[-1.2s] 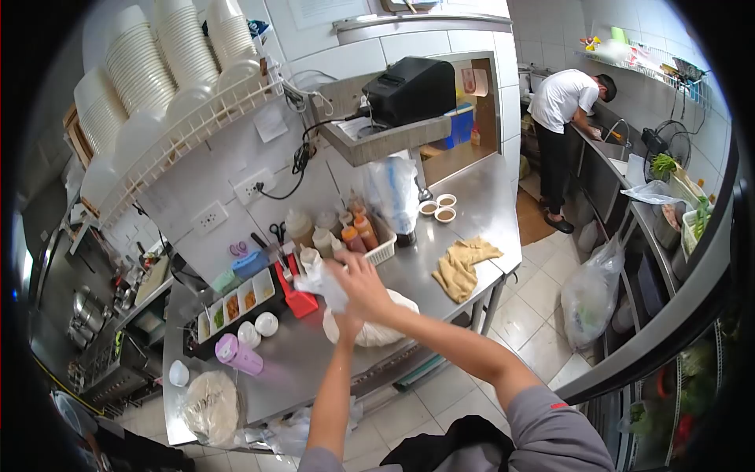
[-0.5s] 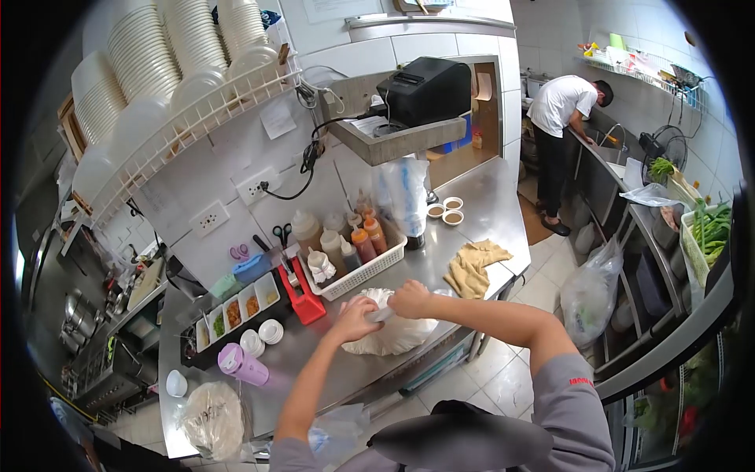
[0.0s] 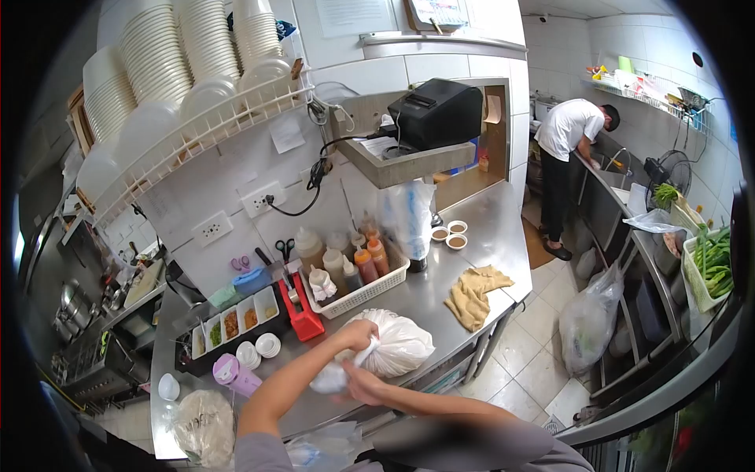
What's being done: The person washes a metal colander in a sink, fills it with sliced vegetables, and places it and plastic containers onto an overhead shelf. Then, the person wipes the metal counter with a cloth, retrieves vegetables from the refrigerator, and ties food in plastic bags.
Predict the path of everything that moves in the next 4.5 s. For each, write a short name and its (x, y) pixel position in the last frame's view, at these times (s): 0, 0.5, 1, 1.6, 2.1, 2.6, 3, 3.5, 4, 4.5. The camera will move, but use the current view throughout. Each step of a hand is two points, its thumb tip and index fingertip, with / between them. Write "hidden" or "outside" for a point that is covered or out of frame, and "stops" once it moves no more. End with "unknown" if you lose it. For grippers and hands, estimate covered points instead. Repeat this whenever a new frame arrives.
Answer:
white plastic bag of food: (387, 343) (385, 343) (380, 345) (388, 343) (393, 338) (388, 341) (394, 338) (413, 347) stops
left hand: (370, 342)/(377, 338) (373, 346)/(375, 340) (370, 348)/(374, 345) (362, 326)/(367, 319) (370, 319)/(371, 317) (364, 324)/(369, 322) (376, 332)/(367, 314) (432, 403)/(412, 385) (541, 452)/(550, 427) outside
right hand: (344, 360)/(326, 363) (326, 348)/(327, 328) (338, 347)/(348, 333) (371, 328)/(371, 318) (375, 328)/(377, 324) (383, 334)/(379, 322) (378, 333)/(379, 329) unknown

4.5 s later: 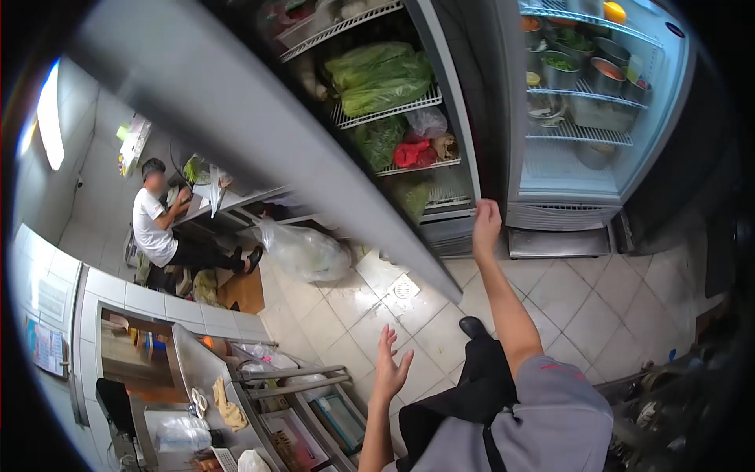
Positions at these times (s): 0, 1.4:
small clear bag of greens: (412, 196) (347, 368)
left hand: (412, 353)/(386, 328) (358, 365)/(330, 361)
right hand: (482, 201)/(475, 204) (352, 382)/(348, 379)

